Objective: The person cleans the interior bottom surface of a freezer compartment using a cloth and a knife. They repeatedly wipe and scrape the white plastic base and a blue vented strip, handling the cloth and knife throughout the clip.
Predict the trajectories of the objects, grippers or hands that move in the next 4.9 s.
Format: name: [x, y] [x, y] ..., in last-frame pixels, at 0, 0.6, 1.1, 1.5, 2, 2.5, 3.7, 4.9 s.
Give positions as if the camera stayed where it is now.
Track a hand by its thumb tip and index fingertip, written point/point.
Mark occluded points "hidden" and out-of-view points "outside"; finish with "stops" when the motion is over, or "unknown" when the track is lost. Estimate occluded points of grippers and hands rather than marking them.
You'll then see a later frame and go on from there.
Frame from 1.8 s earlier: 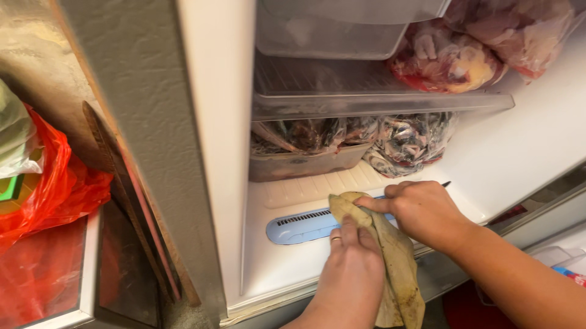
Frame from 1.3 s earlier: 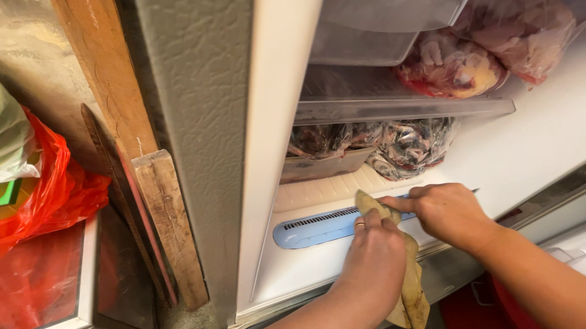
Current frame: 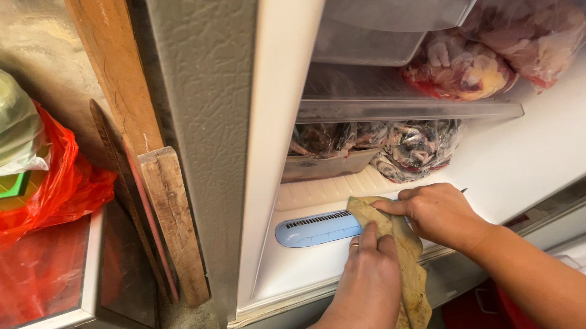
yellowish cleaning cloth: [406, 256] [406, 265] [410, 208] [409, 210] [412, 211] [416, 215] [400, 252] [416, 223]
metal table knife: [426, 199] [414, 200] [462, 198] [450, 195] stops
left hand: [384, 274]/[381, 245] [380, 271]/[382, 244] [434, 254]/[434, 236] [436, 259]/[440, 244] [432, 279]/[430, 242] [425, 263]/[428, 236] [359, 216]/[356, 204] [425, 280]/[423, 258]
right hand: [417, 219]/[373, 204] [409, 216]/[367, 202] [477, 207]/[430, 193] [464, 206]/[416, 197] [459, 204]/[414, 197] [450, 206]/[413, 199] [445, 201]/[409, 202] [459, 203]/[419, 197]

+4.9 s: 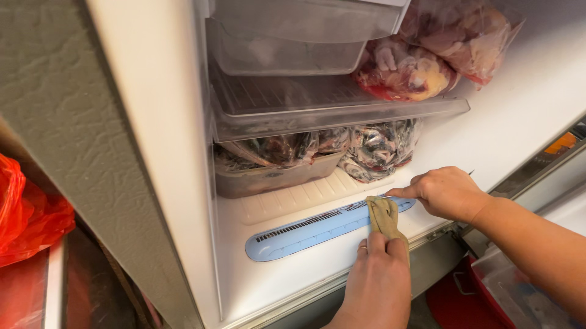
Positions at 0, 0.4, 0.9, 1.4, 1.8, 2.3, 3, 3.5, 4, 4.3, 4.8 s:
yellowish cleaning cloth: [385, 219] [361, 229] [372, 222] [355, 272] [331, 280] [314, 285] [395, 194] [255, 213] [369, 227] [406, 189] [269, 289]
metal table knife: [417, 189] [365, 200] [405, 187] [378, 196] [358, 255] [267, 263] [259, 287] outside outside outside outside
left hand: [396, 275]/[393, 253] [379, 277]/[378, 253] [393, 281]/[393, 255] [304, 275]/[304, 249] [298, 289]/[288, 274] [285, 270]/[295, 259] [282, 282]/[299, 259] [247, 320]/[267, 292] [245, 315]/[270, 295] [242, 319]/[269, 296] outside/[214, 308]
right hand: [424, 195]/[388, 193] [368, 203]/[339, 201] [417, 191]/[379, 192] [389, 205]/[374, 194] [354, 272]/[368, 251] [336, 289]/[324, 262] [364, 181]/[376, 178] [229, 239]/[231, 221] [369, 238]/[364, 225] [407, 193]/[413, 183] [289, 295]/[280, 272]

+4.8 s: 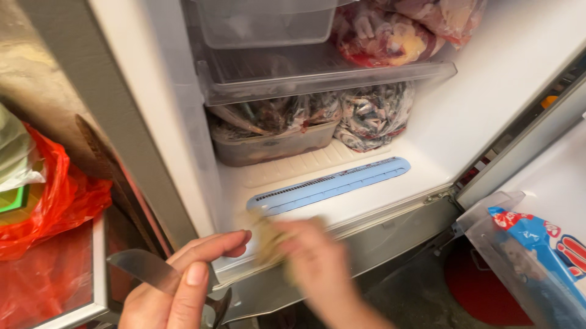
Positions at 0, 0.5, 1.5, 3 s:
yellowish cleaning cloth: [275, 239] [243, 266] [427, 168] [372, 220]
metal table knife: [165, 277] [108, 296] [110, 303] outside
left hand: [197, 260]/[226, 240] [139, 280]/[182, 254] [135, 296]/[179, 275] outside
right hand: [292, 244]/[284, 226] [252, 283]/[256, 267] [426, 167]/[439, 163] [378, 233]/[378, 219]

